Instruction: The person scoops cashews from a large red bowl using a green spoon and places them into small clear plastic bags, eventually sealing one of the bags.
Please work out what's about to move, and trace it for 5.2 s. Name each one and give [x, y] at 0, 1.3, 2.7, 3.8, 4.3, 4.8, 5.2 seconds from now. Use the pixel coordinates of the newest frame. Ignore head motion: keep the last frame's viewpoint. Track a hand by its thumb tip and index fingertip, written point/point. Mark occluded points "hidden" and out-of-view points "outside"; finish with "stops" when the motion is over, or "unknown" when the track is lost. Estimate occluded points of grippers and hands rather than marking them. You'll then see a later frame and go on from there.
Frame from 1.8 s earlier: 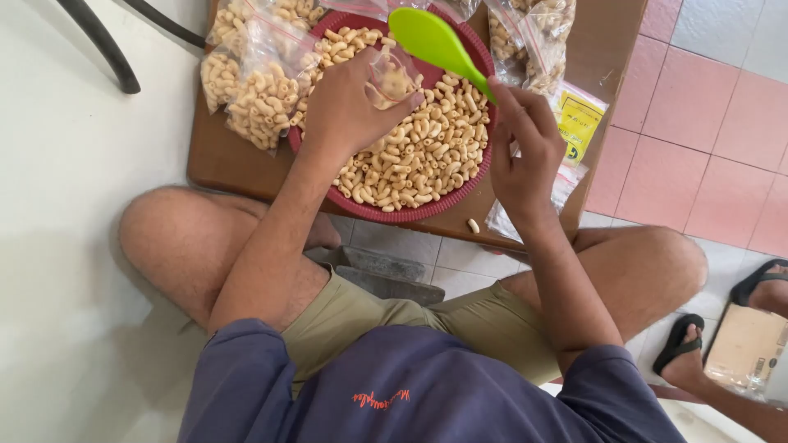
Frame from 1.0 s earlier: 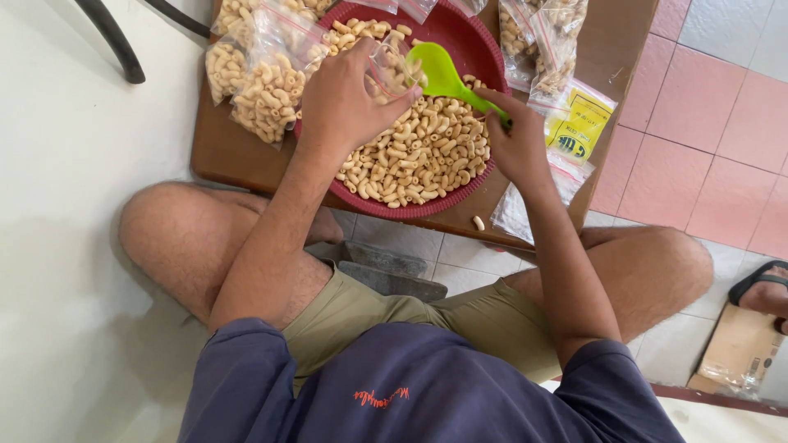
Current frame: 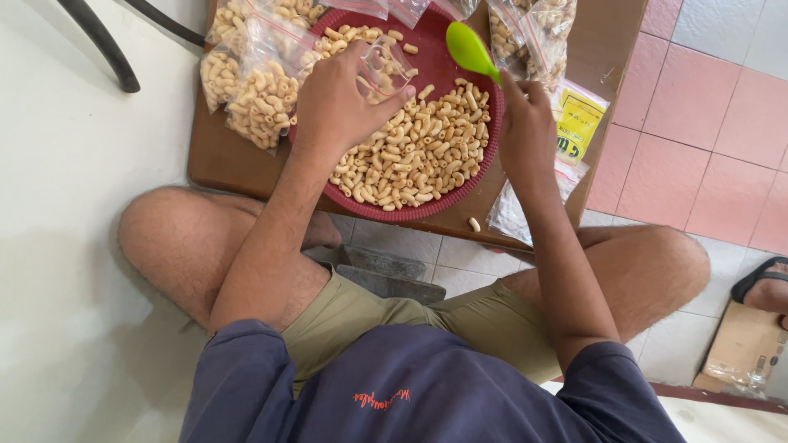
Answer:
green plastic spoon: [478, 58] [455, 15] [442, 12] [458, 19] [436, 17] [428, 67] [428, 62]
small clear zip bag: [384, 74] [368, 60] [372, 65] [372, 64] [371, 61] [365, 63] [356, 63]
left hand: [414, 91]/[372, 46] [401, 84]/[369, 62] [408, 85]/[375, 63] [403, 89]/[373, 67] [401, 85]/[369, 50] [399, 90]/[367, 65] [393, 86]/[361, 64]
right hand: [498, 98]/[503, 71] [509, 81]/[496, 37] [511, 87]/[491, 31] [514, 80]/[492, 37] [503, 89]/[481, 44] [460, 105]/[447, 82] [469, 103]/[447, 69]

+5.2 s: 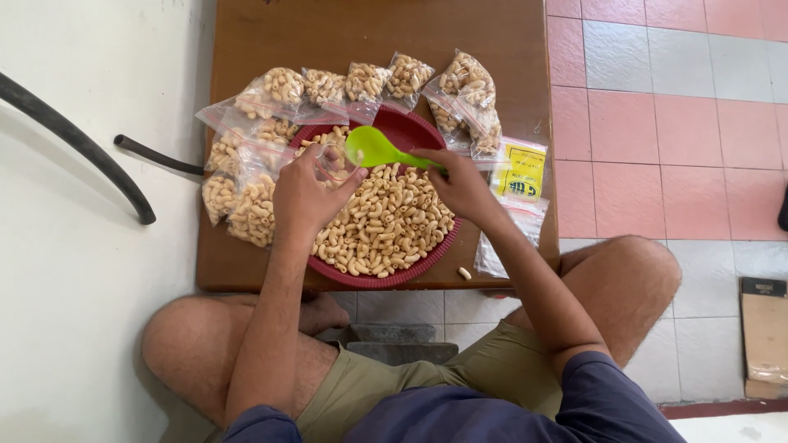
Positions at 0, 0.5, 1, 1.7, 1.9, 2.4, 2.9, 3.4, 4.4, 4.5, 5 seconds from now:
green plastic spoon: [388, 153] [393, 123] [374, 129] [370, 160] [374, 161] [374, 121] [398, 124] [381, 167] [403, 131] [407, 140] [368, 158]
small clear zip bag: [331, 166] [342, 164] [339, 163] [305, 154] [303, 155] [324, 156] [326, 155] [323, 158] [319, 155] [310, 153] [306, 157]
left hand: [364, 177]/[335, 166] [371, 176]/[343, 163] [371, 174]/[344, 161] [330, 146]/[301, 151] [333, 149]/[299, 134] [353, 159]/[322, 133] [354, 159]/[326, 143] [353, 164]/[322, 153] [346, 159]/[317, 136] [338, 156]/[307, 150] [336, 158]/[304, 152]
right hand: [428, 175]/[404, 155] [452, 157]/[428, 129] [447, 161]/[415, 135] [406, 179]/[390, 161] [413, 176]/[395, 161] [440, 162]/[415, 134] [443, 150]/[426, 129] [416, 176]/[399, 166] [447, 153]/[429, 133] [442, 159]/[428, 141] [407, 172]/[390, 157]

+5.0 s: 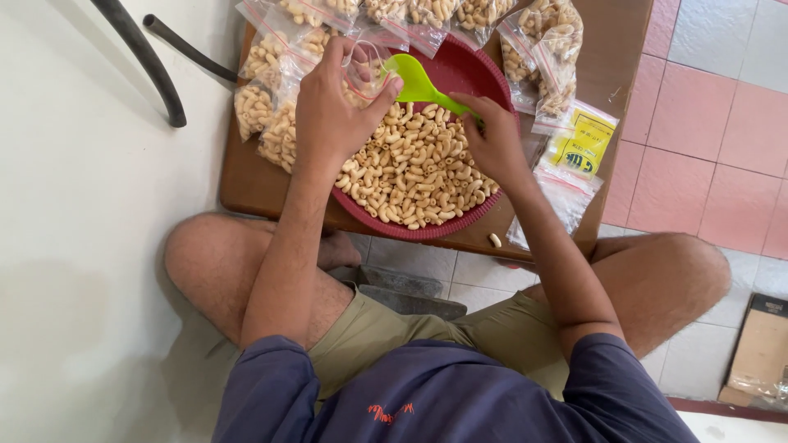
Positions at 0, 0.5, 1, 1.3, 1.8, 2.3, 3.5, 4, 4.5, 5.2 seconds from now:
green plastic spoon: [426, 90] [447, 44] [471, 69] [423, 92] [447, 75] [469, 40] [468, 41] [463, 75] [443, 88] [459, 52]
small clear zip bag: [366, 74] [380, 76] [376, 74] [372, 76] [369, 75] [385, 80] [384, 79] [377, 76] [372, 78] [381, 80]
left hand: [400, 82]/[364, 68] [410, 92]/[376, 75] [408, 86]/[373, 72] [405, 85]/[369, 72] [404, 86]/[365, 71] [414, 95]/[382, 82] [415, 95]/[381, 81] [408, 87]/[375, 77] [406, 90]/[368, 79] [419, 91]/[381, 83]
right hand: [466, 115]/[450, 93] [517, 101]/[499, 66] [512, 100]/[497, 74] [463, 118]/[448, 96] [495, 101]/[477, 80] [541, 97]/[525, 64] [531, 93]/[512, 59] [507, 99]/[491, 79] [491, 106]/[469, 88] [531, 100]/[510, 70]

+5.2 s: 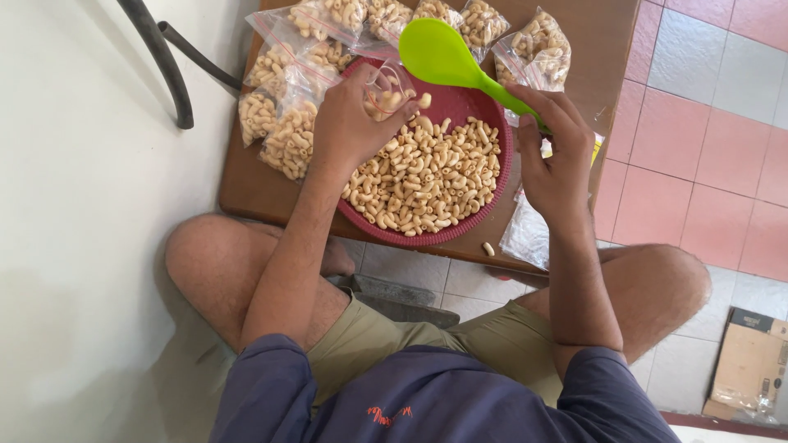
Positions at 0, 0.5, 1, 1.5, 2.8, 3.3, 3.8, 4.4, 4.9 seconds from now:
green plastic spoon: [463, 69] [480, 85] [438, 127] [493, 97] [425, 107] [440, 120] [457, 81] [497, 119] [476, 119]
small clear zip bag: [387, 92] [386, 87] [396, 94] [412, 118] [363, 88] [361, 87] [398, 102] [390, 97] [395, 105]
left hand: [423, 104]/[386, 95] [415, 93]/[394, 55] [438, 119]/[398, 49] [446, 135]/[423, 98] [394, 82]/[375, 67] [392, 80]/[366, 60] [431, 114]/[409, 86] [419, 106]/[400, 87] [427, 114]/[404, 97]
right hand: [528, 115]/[509, 87] [527, 115]/[509, 87] [466, 143]/[448, 125] [544, 143]/[527, 113] [465, 134]/[451, 110] [480, 136]/[461, 125] [522, 129]/[504, 106] [540, 151]/[524, 125] [520, 144]/[503, 123]

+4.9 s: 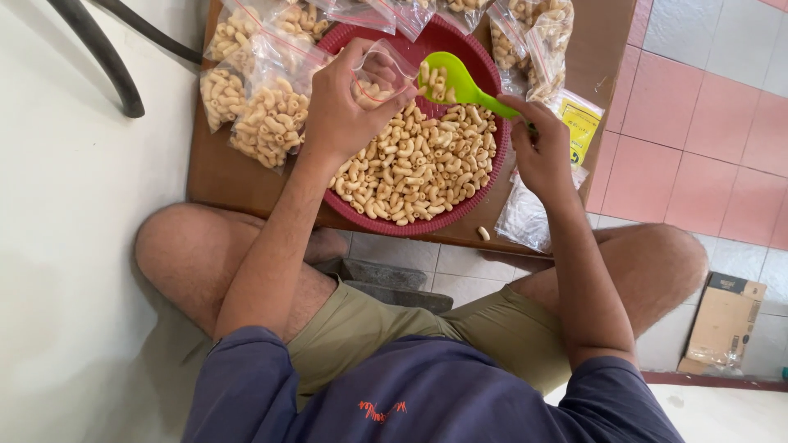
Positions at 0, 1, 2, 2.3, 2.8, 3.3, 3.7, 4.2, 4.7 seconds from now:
green plastic spoon: [470, 91] [463, 74] [470, 78] [469, 68] [464, 83] [462, 91] [429, 108] [475, 75] [484, 62]
small clear zip bag: [379, 79] [396, 90] [382, 80] [398, 92] [362, 73] [367, 74] [361, 69] [375, 76] [382, 79]
left hand: [417, 89]/[390, 68] [424, 102]/[398, 77] [410, 90]/[386, 71] [429, 109]/[407, 77] [382, 57]/[368, 51] [403, 77]/[380, 64] [390, 68]/[366, 25] [404, 83]/[382, 67] [413, 87]/[394, 70]
right hand: [518, 120]/[500, 96] [516, 126]/[506, 103] [517, 118]/[501, 94] [525, 124]/[513, 99] [496, 127]/[492, 98] [508, 122]/[494, 102] [470, 135]/[454, 117] [522, 115]/[505, 92] [512, 113]/[513, 88]

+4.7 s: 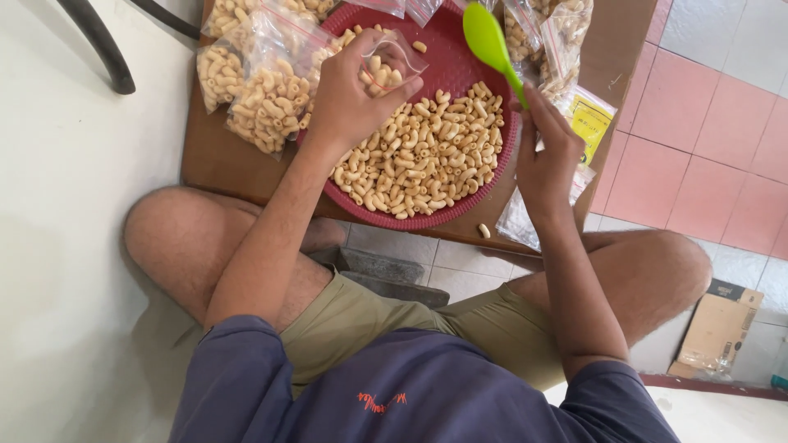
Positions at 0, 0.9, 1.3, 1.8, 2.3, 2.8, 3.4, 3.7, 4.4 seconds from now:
green plastic spoon: [497, 54] [495, 62] [496, 49] [415, 87] [466, 77] [459, 90] [481, 49] [482, 82] [486, 92]
small clear zip bag: [389, 68] [394, 74] [395, 72] [344, 45] [359, 56] [364, 56] [389, 67] [380, 64] [442, 108]
left hand: [421, 78]/[403, 59] [425, 87]/[410, 54] [430, 85]/[412, 65] [384, 44]/[360, 29] [395, 65]/[373, 38] [399, 68]/[374, 47] [423, 85]/[397, 60] [411, 66]/[399, 48] [457, 151]/[449, 62]
right hand: [523, 110]/[526, 84] [542, 113]/[538, 88] [534, 110]/[532, 83] [456, 109]/[442, 93] [515, 109]/[503, 89] [508, 114]/[493, 98] [536, 110]/[531, 81] [516, 116]/[508, 92] [424, 161]/[430, 153]

